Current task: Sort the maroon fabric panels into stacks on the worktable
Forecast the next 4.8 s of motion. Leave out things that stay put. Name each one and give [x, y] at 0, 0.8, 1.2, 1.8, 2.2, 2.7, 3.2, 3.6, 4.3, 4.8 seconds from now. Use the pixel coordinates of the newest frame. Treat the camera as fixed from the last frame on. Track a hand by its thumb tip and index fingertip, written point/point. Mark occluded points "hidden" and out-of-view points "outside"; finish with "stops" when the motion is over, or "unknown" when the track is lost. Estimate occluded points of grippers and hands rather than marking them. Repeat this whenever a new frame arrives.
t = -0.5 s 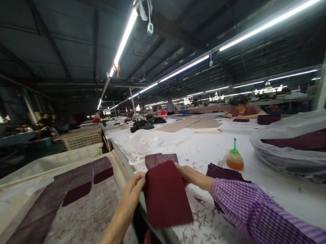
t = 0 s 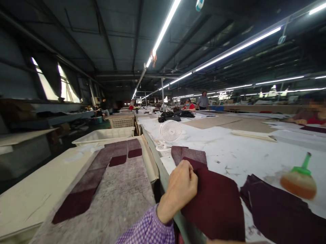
maroon fabric panel: [213, 203] outside outside outside outside outside outside outside outside [293, 235]
left hand: [189, 171]/[192, 173] [246, 216]/[247, 215] [264, 242]/outside [265, 241]/outside outside [254, 241]/outside [238, 235]/outside [236, 235]/[240, 241] [201, 190]/[203, 182] [204, 180]/[201, 181]

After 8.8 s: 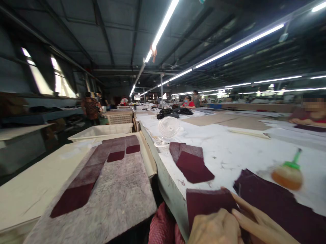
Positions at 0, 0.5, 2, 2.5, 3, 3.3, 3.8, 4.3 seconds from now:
maroon fabric panel: [211, 210] outside outside outside outside outside outside outside
left hand: [228, 236]/[235, 235] [242, 223]/[240, 208] outside outside outside [249, 240]/outside [246, 243]/outside [239, 239]/outside
right hand: [228, 208]/[217, 192] outside/[247, 212] outside outside outside outside outside outside/[248, 242]

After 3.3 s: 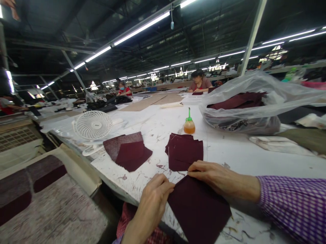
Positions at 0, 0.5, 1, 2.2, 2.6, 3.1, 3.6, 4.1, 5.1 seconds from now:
maroon fabric panel: [199, 210] [196, 211] [192, 215] [181, 152] [189, 153] [189, 154] [186, 153] [188, 153] [187, 147]
left hand: [171, 185]/[177, 190] [170, 189]/[175, 190] [165, 191]/[171, 193] [170, 168]/[173, 167] [177, 165]/[180, 159] [179, 167]/[180, 161] [178, 168]/[176, 158] [175, 168]/[175, 164] [122, 147]/[126, 150]
right hand: [199, 176]/[187, 180] [196, 183]/[177, 184] [190, 183]/[171, 187] [181, 168]/[175, 156] [187, 150]/[176, 138] [183, 145]/[185, 142] unknown

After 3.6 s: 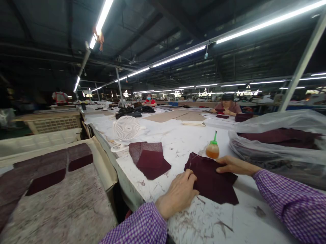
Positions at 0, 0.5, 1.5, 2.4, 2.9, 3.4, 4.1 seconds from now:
maroon fabric panel: [151, 162] [151, 162] [156, 159] [143, 162] [177, 199] [200, 227] [207, 238]
left hand: [199, 192]/[197, 181] [196, 192]/[196, 187] [149, 154]/[151, 157] [121, 152]/[122, 155] [163, 192]/[170, 193] [189, 186]/[191, 186] [195, 199]/[201, 197]

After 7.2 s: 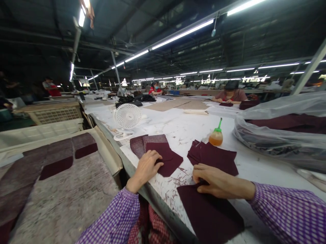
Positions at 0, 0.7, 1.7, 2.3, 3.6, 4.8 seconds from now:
maroon fabric panel: [210, 210] [220, 157] stops
maroon fabric panel: [159, 151] [160, 152] [129, 130] [160, 165] [211, 213] [211, 214]
left hand: [163, 162]/[163, 159] [162, 154]/[161, 155] [117, 133]/[116, 134] [139, 157]/[139, 162] [199, 178]/[203, 181] [191, 182]/[194, 187]
right hand: [200, 187]/[201, 184] [189, 156]/[182, 153] [164, 153]/[163, 150] [180, 161]/[188, 192] [215, 173]/[209, 175] [215, 184]/[201, 182]

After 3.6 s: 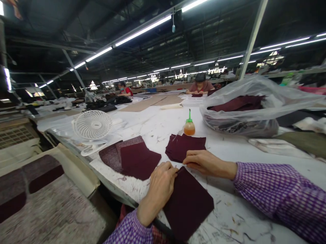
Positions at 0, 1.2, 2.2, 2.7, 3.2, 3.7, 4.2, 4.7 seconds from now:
maroon fabric panel: [188, 202] [187, 204] [184, 206] [186, 204] [187, 163] [191, 142] stops
maroon fabric panel: [135, 155] [135, 155] [135, 155] [135, 155] [135, 155] [133, 151] [117, 150] [66, 163]
left hand: [175, 172]/[180, 173] [167, 179]/[172, 182] [147, 191]/[154, 188] [143, 176]/[146, 170] [138, 157]/[140, 159] [139, 156]/[141, 157] [117, 147]/[118, 148] [47, 157]/[49, 159]
right hand: [188, 163]/[184, 166] [189, 174]/[177, 175] [179, 178]/[157, 182] [177, 179]/[161, 174] [182, 151]/[181, 151] [160, 150]/[155, 150] [139, 156]/[138, 152] [141, 158]/[141, 156]

